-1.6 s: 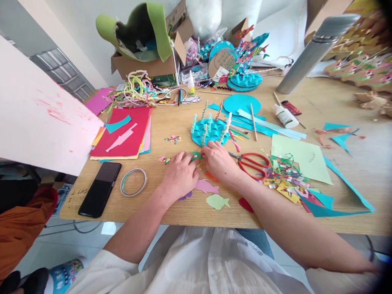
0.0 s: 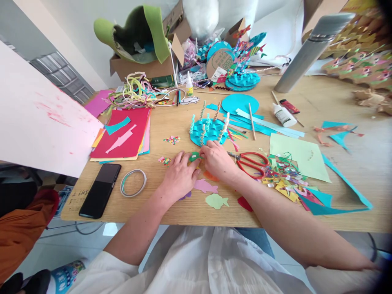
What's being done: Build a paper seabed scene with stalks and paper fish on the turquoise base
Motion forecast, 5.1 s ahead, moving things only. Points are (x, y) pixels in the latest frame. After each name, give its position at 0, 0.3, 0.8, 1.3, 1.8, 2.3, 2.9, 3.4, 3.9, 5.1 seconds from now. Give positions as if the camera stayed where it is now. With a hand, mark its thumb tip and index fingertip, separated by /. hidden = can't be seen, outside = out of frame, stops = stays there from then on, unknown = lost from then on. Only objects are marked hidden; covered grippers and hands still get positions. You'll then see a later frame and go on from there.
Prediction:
right hand: (204, 154)/(201, 156) (204, 154)/(201, 157) (204, 155)/(201, 157) (204, 157)/(201, 157) (204, 155)/(201, 157) (205, 157)/(201, 157) (203, 156)/(200, 157) (204, 155)/(201, 157) (203, 155)/(200, 157) (206, 150)/(201, 148)

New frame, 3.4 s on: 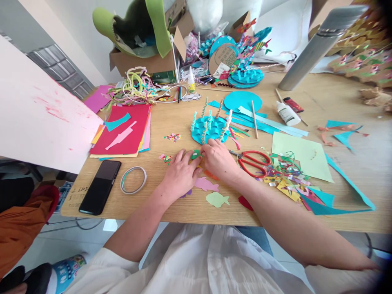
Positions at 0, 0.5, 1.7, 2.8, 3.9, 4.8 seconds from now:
left hand: (200, 168)/(201, 158) (200, 168)/(201, 159) (196, 162)/(197, 161) (193, 153)/(193, 157) (233, 150)/(230, 155) (190, 166)/(195, 154)
right hand: (205, 153)/(202, 155) (204, 153)/(201, 155) (207, 148)/(202, 146) (208, 148)/(204, 146) unknown

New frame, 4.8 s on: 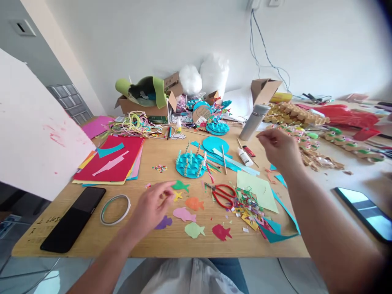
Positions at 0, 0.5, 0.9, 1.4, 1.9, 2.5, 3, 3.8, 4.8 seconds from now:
light green striped paper fish: (194, 230) (194, 230) (194, 230) (194, 230) (194, 230) (192, 234) (197, 239) (191, 214) (207, 164)
left hand: (173, 194)/(177, 184) (142, 219)/(143, 208) (142, 220)/(145, 210) (141, 221)/(143, 211) (145, 248)/(150, 239) (161, 250)/(166, 240) (173, 236)/(177, 232) (195, 217)/(192, 217) (194, 167)/(200, 154)
right hand: (257, 139)/(255, 138) (216, 145)/(217, 141) (214, 144)/(216, 146) (216, 139)/(223, 135) (231, 185)/(229, 186) (195, 261)/(195, 239) (199, 241)/(202, 243) (194, 218)/(196, 220) (216, 163)/(212, 164)

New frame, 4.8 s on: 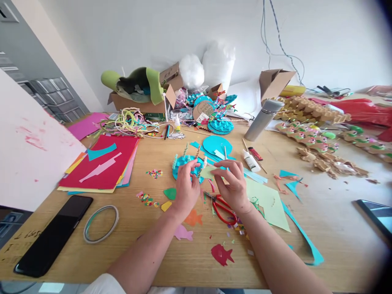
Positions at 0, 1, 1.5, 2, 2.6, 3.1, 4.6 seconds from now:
left hand: (192, 176)/(198, 161) (200, 175)/(199, 162) (197, 180)/(199, 163) (201, 175)/(198, 163) stops
right hand: (217, 173)/(212, 175) (213, 173)/(208, 171) (213, 176)/(206, 175) (208, 174)/(205, 172) (208, 172)/(202, 169) (208, 174)/(204, 173) (205, 171)/(204, 174)

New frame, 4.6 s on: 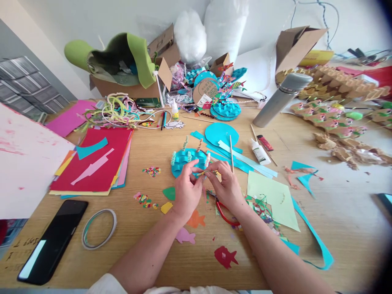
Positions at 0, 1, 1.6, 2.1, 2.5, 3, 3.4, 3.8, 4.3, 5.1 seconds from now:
red paper fish: (225, 257) (225, 257) (225, 257) (222, 259) (219, 285) (207, 235) (199, 196) (188, 169) (184, 173) (183, 168)
left hand: (202, 175)/(199, 162) (203, 176)/(195, 159) (150, 246)/(137, 221) (155, 271)/(149, 247) (160, 269)/(155, 248) (166, 224)/(166, 211) (177, 183)/(176, 175) (184, 177)/(183, 158) (186, 177)/(184, 157) (186, 174)/(187, 161)
right hand: (207, 171)/(207, 175) (239, 161)/(230, 155) (271, 264)/(268, 252) outside/(222, 269) outside (211, 261)/(211, 243) (200, 210)/(204, 200) (189, 175)/(183, 174) (191, 177)/(182, 180) (187, 167)/(186, 170)

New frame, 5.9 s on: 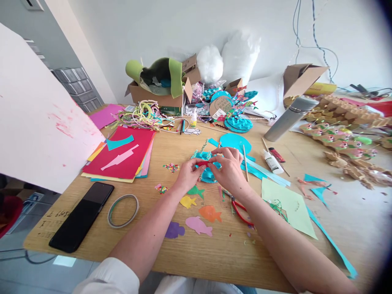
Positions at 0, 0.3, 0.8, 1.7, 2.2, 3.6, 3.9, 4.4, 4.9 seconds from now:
left hand: (206, 166)/(207, 164) (206, 165)/(206, 165) (207, 164)/(205, 164) (208, 166)/(205, 163) (202, 159)/(198, 157) (148, 233)/(147, 219) (147, 233)/(146, 219) (148, 234)/(146, 220) (153, 234)/(152, 225)
right hand: (210, 162)/(207, 165) (209, 162)/(207, 164) (211, 160)/(208, 161) (221, 153)/(218, 155) (272, 170)/(268, 167) (264, 253)/(263, 253) (261, 257)/(260, 261) (265, 257)/(265, 261) (263, 251)/(266, 258)

